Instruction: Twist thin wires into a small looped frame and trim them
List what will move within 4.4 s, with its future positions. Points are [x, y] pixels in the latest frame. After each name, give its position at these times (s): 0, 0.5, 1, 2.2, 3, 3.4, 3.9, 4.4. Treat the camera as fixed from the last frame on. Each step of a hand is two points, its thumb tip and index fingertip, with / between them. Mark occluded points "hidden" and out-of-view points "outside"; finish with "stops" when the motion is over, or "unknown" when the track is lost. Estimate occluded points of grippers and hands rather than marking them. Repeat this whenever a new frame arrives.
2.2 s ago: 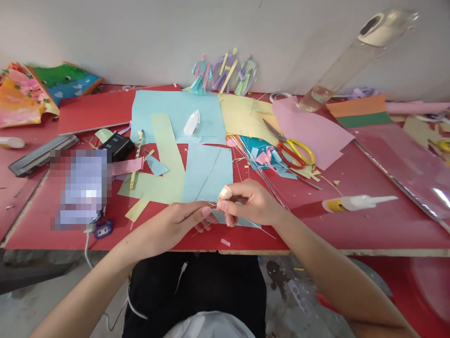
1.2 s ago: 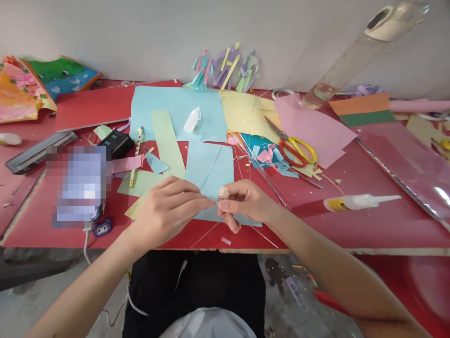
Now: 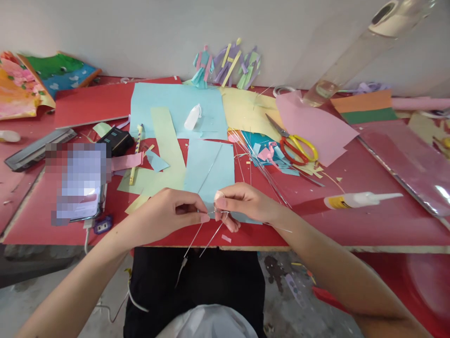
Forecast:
thin silver wire frame: [215, 216] [215, 217] [217, 220] [216, 210] [214, 201] [215, 201] [214, 194] [213, 193]
left hand: [209, 216]/[204, 224] [210, 216]/[199, 224] [213, 221]/[205, 228] [215, 212]/[211, 219] [207, 194]/[201, 202] [210, 193]/[205, 201] [219, 189]/[209, 198] [219, 192]/[207, 200]
right hand: [214, 201]/[220, 218] [213, 206]/[220, 222] [214, 215]/[223, 225] [215, 204]/[223, 215] [220, 190]/[218, 198] [218, 191]/[220, 198] [216, 190]/[221, 199] [217, 183]/[216, 195]

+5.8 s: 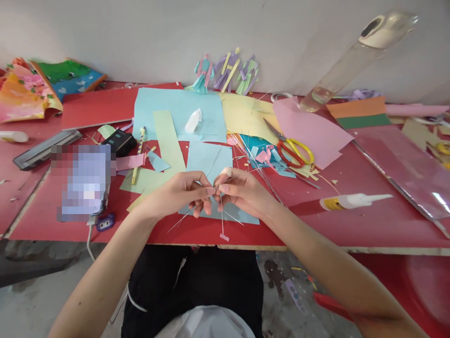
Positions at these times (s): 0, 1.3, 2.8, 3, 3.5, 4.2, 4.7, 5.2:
thin silver wire frame: [216, 192] [215, 193] [219, 186] [220, 188] [222, 191] [225, 190] [220, 182] [214, 180]
left hand: [221, 193]/[210, 198] [219, 191]/[210, 194] [218, 186]/[217, 193] [221, 190]/[219, 198] [224, 194]/[221, 206] [227, 193]/[221, 202] [217, 177]/[218, 185] [212, 175]/[213, 169]
right hand: [220, 188]/[222, 186] [216, 199]/[221, 196] [221, 195]/[225, 193] [223, 197]/[225, 194] [226, 201]/[229, 196] [227, 202]/[232, 197] [222, 188]/[229, 185] [218, 182]/[222, 179]

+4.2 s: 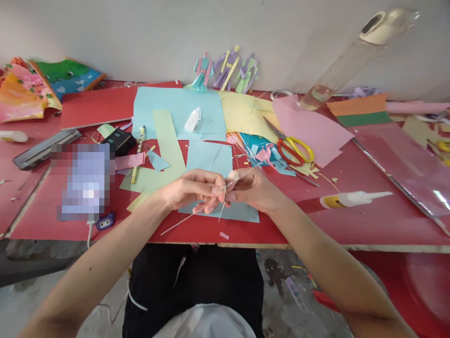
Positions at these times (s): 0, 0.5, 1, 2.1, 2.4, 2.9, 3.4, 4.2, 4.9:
thin silver wire frame: [224, 188] [220, 181] [213, 178] [215, 182] [215, 185] stops
left hand: [227, 191]/[220, 200] [216, 175]/[217, 183] [211, 173]/[212, 168] [217, 176]/[216, 177] [221, 180]/[216, 187] [220, 183]/[222, 188] [219, 180]/[220, 182] [220, 179]/[220, 185] [223, 177]/[215, 183]
right hand: [226, 200]/[231, 195] [222, 187]/[228, 183] [217, 180]/[222, 178] [216, 187]/[219, 186] [215, 193]/[219, 193] [214, 199]/[212, 198] [215, 197]/[212, 196] [214, 200]/[213, 197] [213, 198]/[217, 196]

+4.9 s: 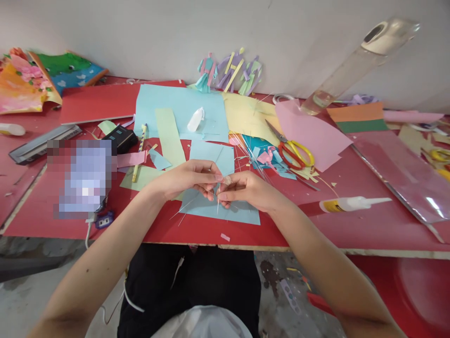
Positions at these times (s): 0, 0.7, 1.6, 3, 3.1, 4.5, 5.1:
thin silver wire frame: [219, 186] [219, 182] [215, 175] [220, 171] stops
left hand: [227, 178]/[219, 184] [219, 172]/[215, 176] [212, 159]/[207, 166] [217, 161]/[212, 166] [219, 160]/[213, 165] [223, 161]/[217, 166] [227, 162]/[221, 166]
right hand: [216, 199]/[219, 197] [224, 193]/[219, 194] [222, 180]/[223, 184] [229, 169]/[231, 176] [233, 163]/[230, 172] [228, 168]/[226, 177] [225, 171]/[224, 177]

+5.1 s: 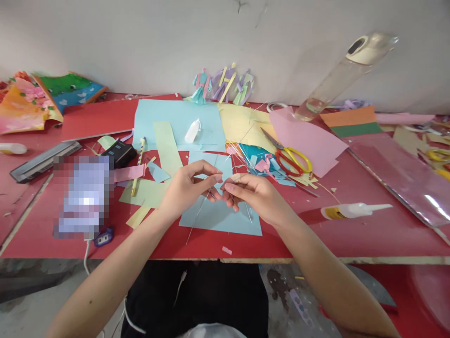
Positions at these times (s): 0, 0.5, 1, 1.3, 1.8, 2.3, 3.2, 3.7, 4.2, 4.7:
thin silver wire frame: [222, 182] [222, 182] [222, 185] [221, 183] [232, 190] [234, 172] [231, 177] [229, 183] [219, 179] [219, 183]
notched light blue paper sheet: [214, 206] [214, 206] [214, 206] [214, 206] [214, 206] [220, 229] stops
L-shaped light green paper: [169, 162] [169, 162] [169, 162] [169, 162] [169, 162] [160, 168] stops
left hand: [225, 176]/[220, 179] [230, 174]/[221, 182] [227, 177]/[221, 187] [220, 169]/[223, 182] [228, 190]/[232, 192] [230, 171]/[230, 178] [216, 176]/[231, 171] [230, 179]/[230, 189] [221, 178]/[219, 183] [221, 182]/[217, 188]
right hand: [224, 184]/[223, 189] [225, 185]/[225, 189] [224, 187]/[225, 191] [225, 186]/[227, 192] [232, 190]/[237, 196] [234, 183]/[237, 191] [232, 186]/[238, 196] [231, 191]/[237, 200] [230, 196]/[219, 196] [224, 194]/[222, 197]

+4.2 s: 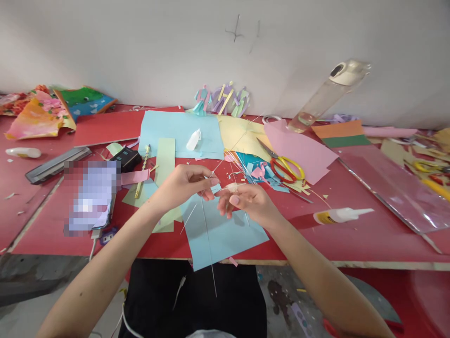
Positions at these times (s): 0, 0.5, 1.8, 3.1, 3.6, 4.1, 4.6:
thin silver wire frame: [218, 182] [217, 186] [220, 190] [206, 174] [216, 180] stops
left hand: [219, 181]/[218, 186] [220, 185]/[216, 190] [222, 184]/[217, 191] [201, 168]/[200, 178] [209, 175]/[206, 190] [211, 185]/[210, 193] [212, 181]/[210, 193]
right hand: [228, 197]/[218, 198] [222, 196]/[221, 199] [223, 194]/[219, 212] [284, 242]/[282, 256] [264, 153]/[265, 158] [243, 167]/[245, 162] [231, 168]/[233, 167]

